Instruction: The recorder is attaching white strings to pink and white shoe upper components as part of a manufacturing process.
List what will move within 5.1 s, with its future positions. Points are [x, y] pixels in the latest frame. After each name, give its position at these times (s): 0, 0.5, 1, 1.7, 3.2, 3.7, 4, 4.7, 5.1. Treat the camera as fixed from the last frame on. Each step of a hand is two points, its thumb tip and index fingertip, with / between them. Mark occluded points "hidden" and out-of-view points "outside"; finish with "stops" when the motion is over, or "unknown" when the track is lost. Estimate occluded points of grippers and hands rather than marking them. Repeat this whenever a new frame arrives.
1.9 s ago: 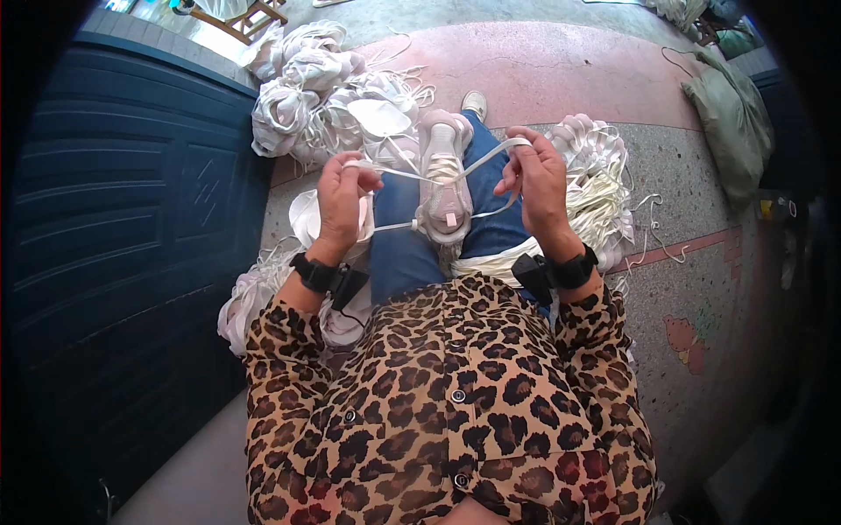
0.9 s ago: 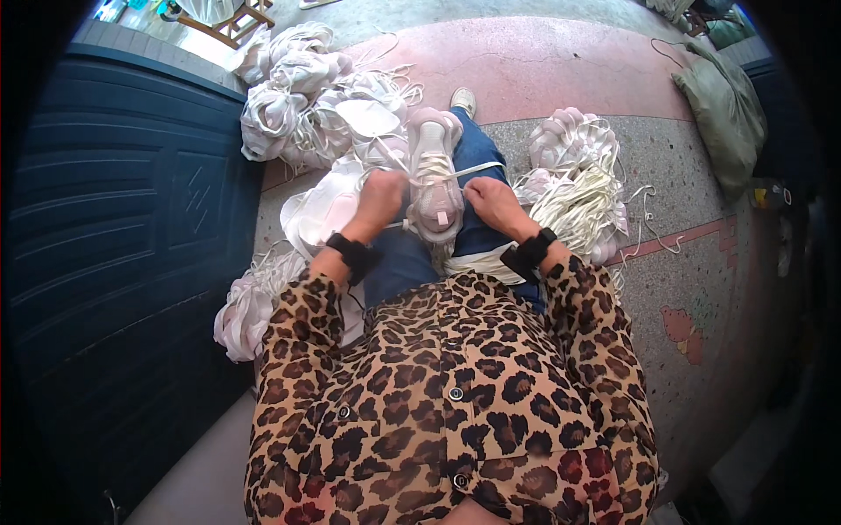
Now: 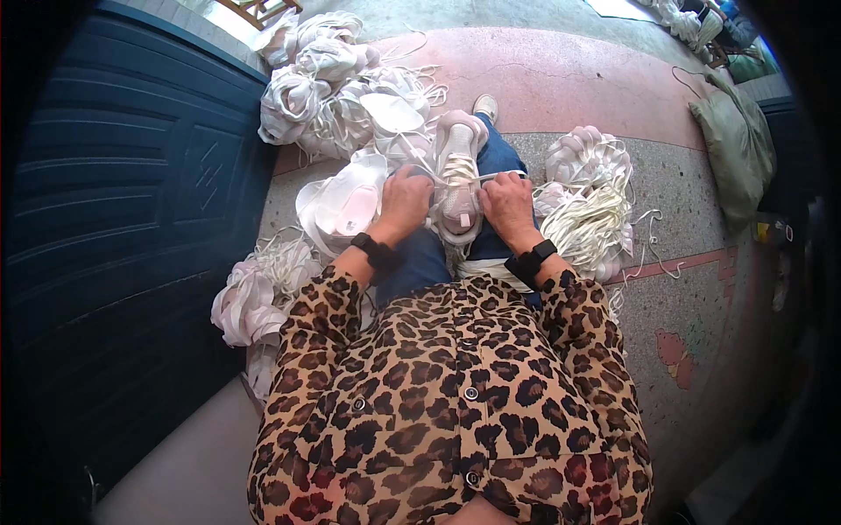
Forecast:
white shoelace: [459, 175] [459, 175] [460, 172] [461, 172] [459, 176] [497, 176] [513, 155] [463, 180] [461, 180]
left hand: [431, 189]/[429, 187] [431, 186]/[430, 189] [444, 188]/[437, 187] [437, 172]/[438, 163] [424, 182]/[422, 178] [441, 185]/[436, 182] [501, 215]/[511, 205] [428, 198]/[429, 198] [425, 194]/[425, 193]
right hand: [480, 194]/[488, 194] [479, 194]/[487, 197] [474, 199]/[488, 200] [479, 200]/[479, 196] [450, 196]/[452, 199] [630, 164]/[615, 157] [630, 120]/[603, 111] [494, 205]/[491, 203] [489, 203]/[491, 206]

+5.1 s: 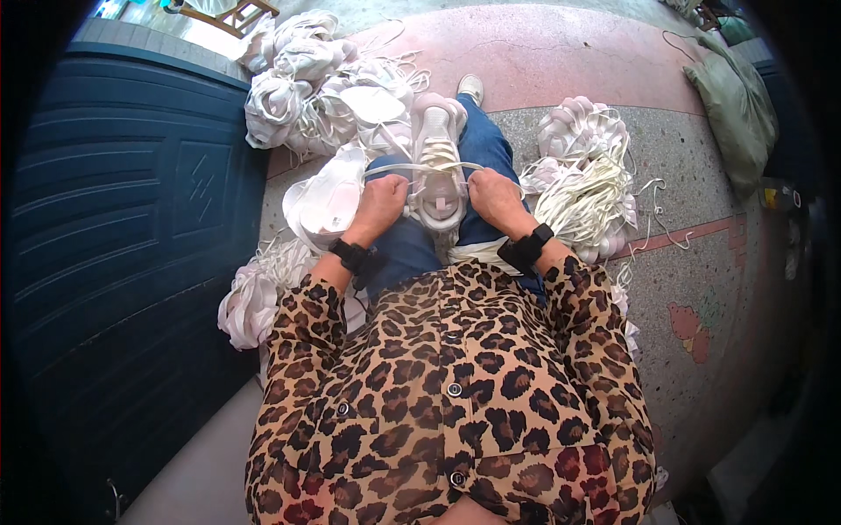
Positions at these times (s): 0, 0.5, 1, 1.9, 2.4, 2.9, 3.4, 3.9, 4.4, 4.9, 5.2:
white shoelace: [438, 164] [438, 164] [432, 158] [431, 157] [435, 163] [405, 170] hidden hidden hidden hidden hidden
pink and white shoe upper: [326, 201] [326, 201] [326, 201] [326, 201] [337, 207] [314, 212] [394, 197] [428, 173] [436, 172] stops
white shoelace: hidden hidden hidden hidden hidden hidden [378, 161] [415, 141] [431, 140] stops
left hand: [405, 182]/[406, 181] [417, 189]/[415, 190] [412, 181]/[410, 180] [403, 119]/[399, 122] [318, 198]/[310, 195] [307, 187]/[310, 195] [362, 210]/[362, 220] [392, 179]/[382, 184] [398, 193]/[391, 193] [414, 200]/[406, 202] [418, 202]/[412, 204]
right hand: [473, 184]/[476, 188] [465, 189]/[466, 189] [461, 186]/[462, 182] [469, 117]/[474, 107] [507, 173]/[504, 167] [333, 225]/[331, 217] [420, 186]/[408, 172] [471, 171]/[459, 164] [474, 187]/[481, 175] [467, 199]/[470, 188] [467, 198]/[471, 189]

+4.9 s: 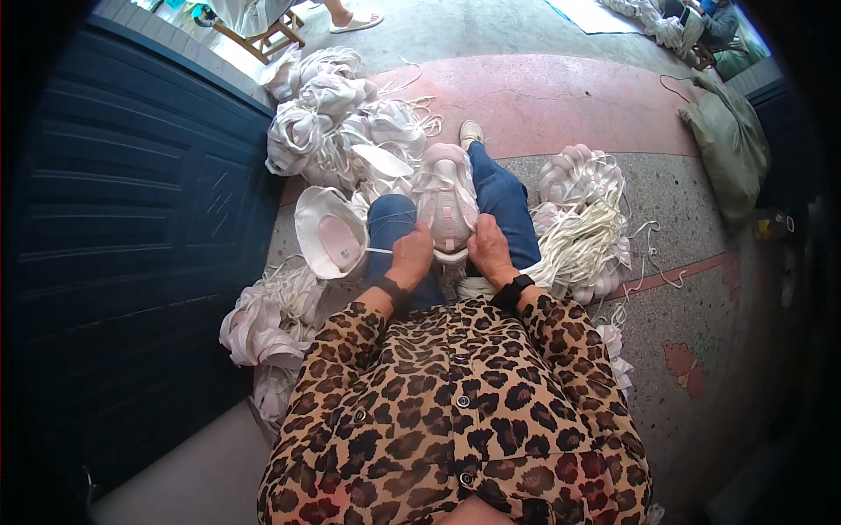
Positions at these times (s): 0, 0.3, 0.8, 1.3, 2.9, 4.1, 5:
left hand: [427, 235]/[419, 236] [431, 237]/[425, 238] [420, 192]/[424, 190] [413, 181]/[413, 179] [248, 180]/[257, 174] [428, 195]/[426, 198] [426, 189]/[423, 194]
right hand: [475, 236]/[479, 226] [476, 235]/[479, 227] [448, 181]/[450, 171] [465, 193]/[458, 196] [678, 219]/[670, 217] [465, 206]/[466, 204] [469, 191]/[470, 190]

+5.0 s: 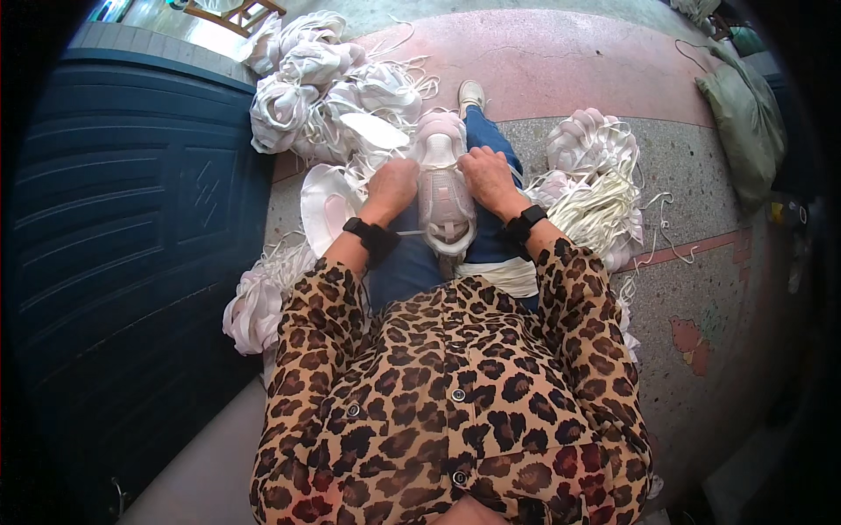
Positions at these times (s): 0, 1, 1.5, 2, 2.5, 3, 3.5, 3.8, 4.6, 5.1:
white shoelace: [440, 167] [443, 167] [442, 167] [440, 173] [440, 177] [438, 175] [433, 174] [446, 182] [458, 162] [450, 170]
left hand: [413, 169]/[411, 174] [425, 171]/[419, 172] [433, 189]/[420, 179] [421, 187]/[425, 178] [421, 183]/[427, 177] [420, 185]/[428, 179] [419, 188]/[428, 181] [421, 187]/[426, 181] [419, 188]/[426, 179] [441, 189]/[439, 182]
right hand: [464, 170]/[465, 169] [465, 172]/[462, 170] [462, 180]/[465, 174] [462, 183]/[457, 176] [454, 193]/[455, 187] [452, 193]/[454, 182] [447, 191]/[448, 183] [420, 265]/[415, 259] [429, 192]/[436, 195] [460, 178]/[456, 185]

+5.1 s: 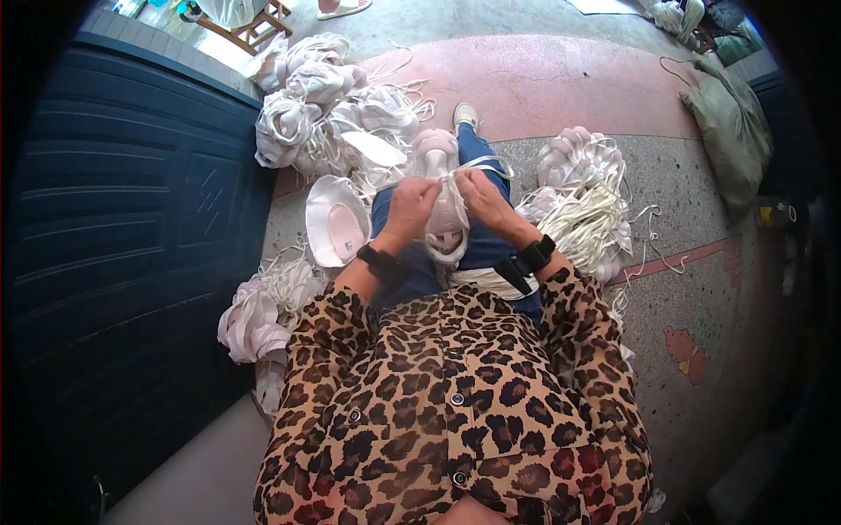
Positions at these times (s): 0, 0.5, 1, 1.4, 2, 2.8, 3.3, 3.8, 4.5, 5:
pink and white shoe upper: [443, 207] [444, 209] [444, 209] [441, 212] [442, 210] [442, 207] [442, 205] [444, 188] [446, 195] [443, 201]
white shoelace: [449, 177] [446, 180] [444, 177] [504, 174] [558, 175] [551, 170] [556, 179] [560, 185] [461, 201] [457, 211]
left hand: [441, 194]/[439, 188] [441, 185]/[439, 180] [433, 175]/[432, 174] [433, 169]/[419, 152] [432, 174]/[439, 157] [428, 163]/[420, 156] [433, 164]/[423, 153] [482, 210]/[484, 208] [429, 176]/[438, 165] [450, 187]/[444, 186]
right hand: [459, 184]/[454, 191] [445, 177]/[442, 172] [449, 174]/[440, 173] unknown

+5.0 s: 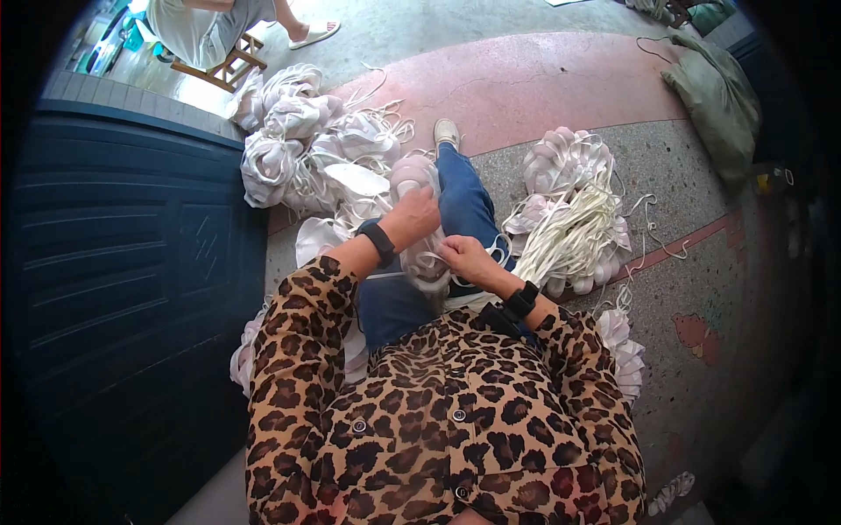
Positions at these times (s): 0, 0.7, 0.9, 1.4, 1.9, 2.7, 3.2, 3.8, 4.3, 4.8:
white shoelace: [438, 243] [433, 252] [431, 248] [506, 210] [484, 179] [414, 218] [412, 218] [415, 219] [414, 219] [427, 215]
left hand: [428, 219]/[422, 218] [427, 211]/[420, 208] [428, 206]/[424, 207] [377, 205]/[379, 204] [332, 172]/[339, 183] [400, 241]/[403, 240] [388, 233]/[391, 234] [393, 236]/[391, 235] [411, 244]/[401, 237] [420, 229]/[419, 224]
right hand: [439, 250]/[442, 258] [438, 252]/[441, 262] [432, 270]/[433, 271] [751, 129]/[739, 98] [771, 134]/[766, 122] [441, 234]/[441, 228] [439, 223]/[435, 218] [431, 224]/[439, 222] [434, 234]/[440, 227] [435, 233]/[432, 225]

